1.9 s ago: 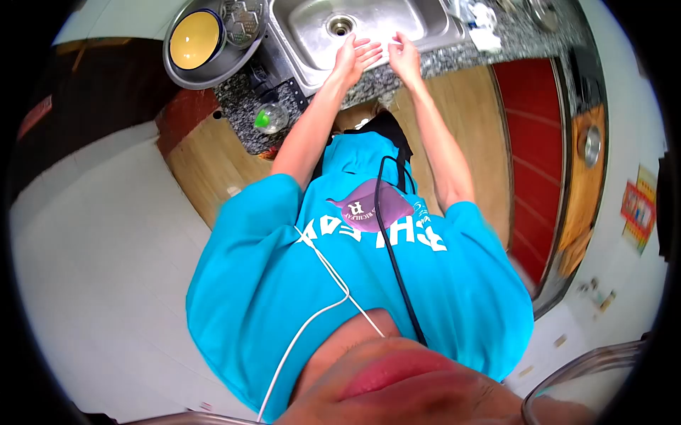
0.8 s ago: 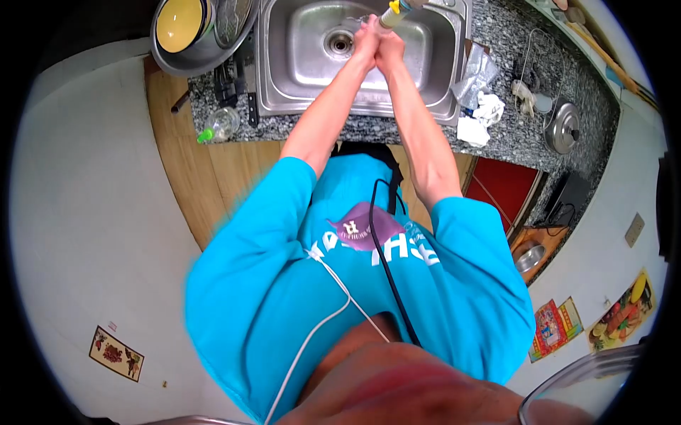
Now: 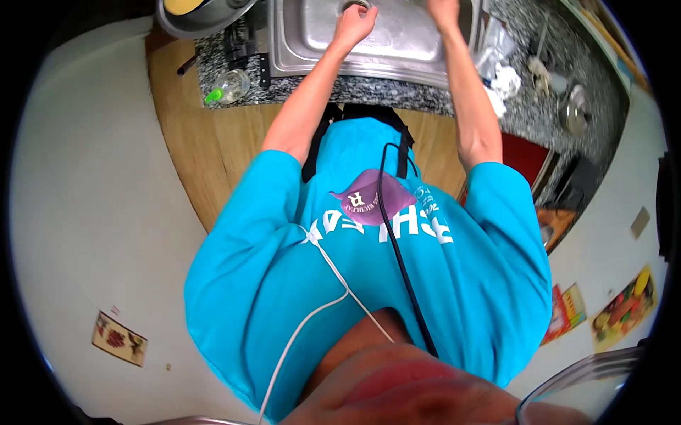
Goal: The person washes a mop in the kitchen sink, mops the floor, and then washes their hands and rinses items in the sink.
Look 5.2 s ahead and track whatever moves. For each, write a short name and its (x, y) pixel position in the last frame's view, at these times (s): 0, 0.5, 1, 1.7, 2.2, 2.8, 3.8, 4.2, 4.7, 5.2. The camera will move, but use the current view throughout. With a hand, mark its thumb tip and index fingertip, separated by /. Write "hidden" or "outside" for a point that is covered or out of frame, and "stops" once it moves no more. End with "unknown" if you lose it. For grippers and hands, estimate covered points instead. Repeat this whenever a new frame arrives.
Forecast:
white wiping cloth: (496, 104) (490, 104) (477, 98) (314, 80) (393, 87) (296, 77) (311, 65) (339, 55) (431, 69) (383, 68)
left hand: (375, 10)/(370, 10) (415, 77)/(411, 65) (428, 85)/(424, 81) (302, 92)/(298, 84) (374, 98)/(376, 91) (295, 94)/(293, 87) (308, 73)/(306, 68) (333, 68)/(332, 62) (411, 74)/(407, 71) (379, 71)/(378, 67)
right hand: outside (473, 108)/(487, 106) (473, 112)/(478, 114) (306, 102)/(306, 95) (376, 105)/(378, 97) (302, 101)/(302, 93) (318, 79)/(316, 71) (341, 74)/(338, 62) (416, 77)/(419, 69) (385, 75)/(386, 66)

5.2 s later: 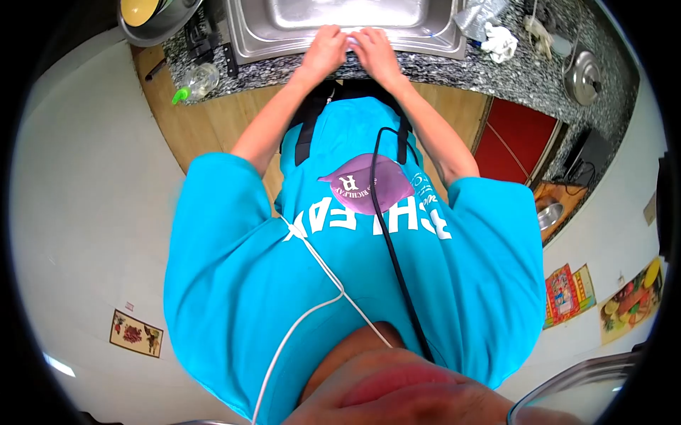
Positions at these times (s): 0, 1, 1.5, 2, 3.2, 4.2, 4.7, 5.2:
white wiping cloth: (350, 38) outside outside outside (361, 2) (433, 28) stops
wire basket with scourers: (550, 23) (550, 23) (550, 23) (550, 23) (550, 23) (550, 23) (538, 38) (526, 40)
left hand: (347, 42)/(345, 38) outside outside outside outside/(359, 12) (503, 35)/(498, 36) (527, 39)/(511, 33) (495, 39)/(493, 23)
right hand: (353, 46)/(353, 36) (347, 14)/outside (354, 6)/outside (338, 13)/outside (364, 20)/(363, 7) (527, 56)/(525, 55) (533, 50)/(528, 44) (531, 63)/(523, 48)

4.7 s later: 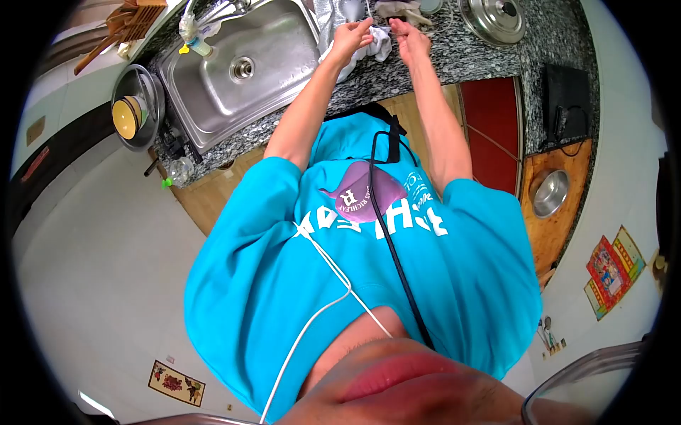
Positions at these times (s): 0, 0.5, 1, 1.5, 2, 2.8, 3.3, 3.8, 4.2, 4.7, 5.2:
white wiping cloth: (349, 66) (349, 66) (349, 66) (349, 66) (349, 66) (294, 42) (285, 67) (290, 66) (295, 71) stops
crumpled white rag: (379, 42) (379, 42) (379, 42) (379, 42) (379, 42) (379, 42) (379, 42) (376, 46) (290, 60) stops
wire basket with scourers: (404, 10) (355, 27) (265, 66) (240, 89) (263, 62) (262, 66) (283, 59) stops
silver-grey dishcloth: (338, 18) (338, 18) (338, 18) (338, 18) (338, 18) (338, 18) (338, 18) (338, 18) (333, 34) (319, 21) (277, 33)
blue-handled scraper: (346, 56) (346, 56) (346, 56) (346, 56) (346, 56) (346, 56) (346, 56) (346, 56) (346, 56) (346, 56) (330, 19)
left hand: (370, 22)/(367, 27) (339, 45)/(339, 32) (264, 89)/(268, 79) (246, 114)/(249, 104) (253, 87)/(258, 77) (252, 95)/(256, 82) (265, 83)/(256, 78) (274, 80)/(266, 69) (280, 69)/(276, 61) (270, 66)/(266, 58) (257, 48)/(245, 46)
right hand: (403, 25)/(400, 22) (365, 41)/(358, 34) (329, 63)/(333, 65) (297, 85)/(301, 89) (313, 64)/(316, 63) (290, 58)/(295, 52) (309, 72)/(313, 62) (363, 57)/(371, 52) (300, 64)/(304, 48) (311, 32)/(317, 27) (302, 27)/(315, 15)

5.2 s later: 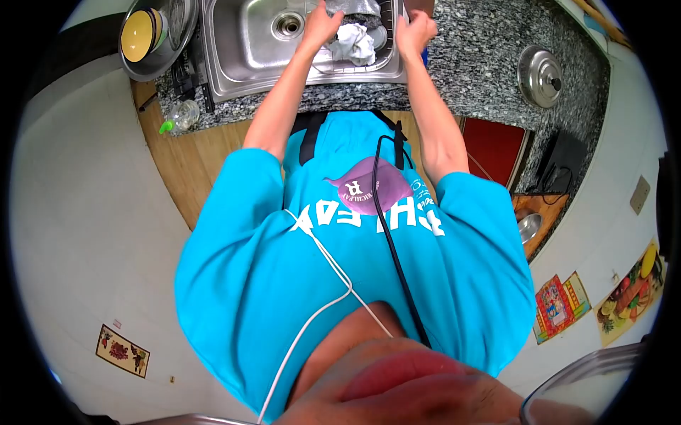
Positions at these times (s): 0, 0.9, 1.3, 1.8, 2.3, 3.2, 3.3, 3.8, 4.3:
blue-handled scraper: (420, 23) (283, 65) (225, 75) (210, 72) (201, 73) (200, 75) (199, 74) (192, 83) (193, 95)
black-handled cleaver: (203, 80) (203, 80) (203, 80) (203, 69) (204, 58) (222, 50) (229, 44) (210, 64) (201, 69)
left hand: (343, 15)/(324, 5) (291, 73)/(294, 73) (225, 85)/(229, 88) (202, 86)/(203, 86) (197, 88)/(196, 86) (197, 87)/(191, 86) (197, 88)/(190, 86) (189, 105)/(185, 98) (196, 111)/(192, 101)
right hand: (397, 18)/(413, 14) (297, 90)/(302, 76) (230, 99)/(235, 87) (206, 92)/(213, 86) (202, 88)/(207, 85) (220, 86)/(235, 80) (226, 85)/(241, 82) (210, 96)/(223, 90) (205, 94)/(215, 89)

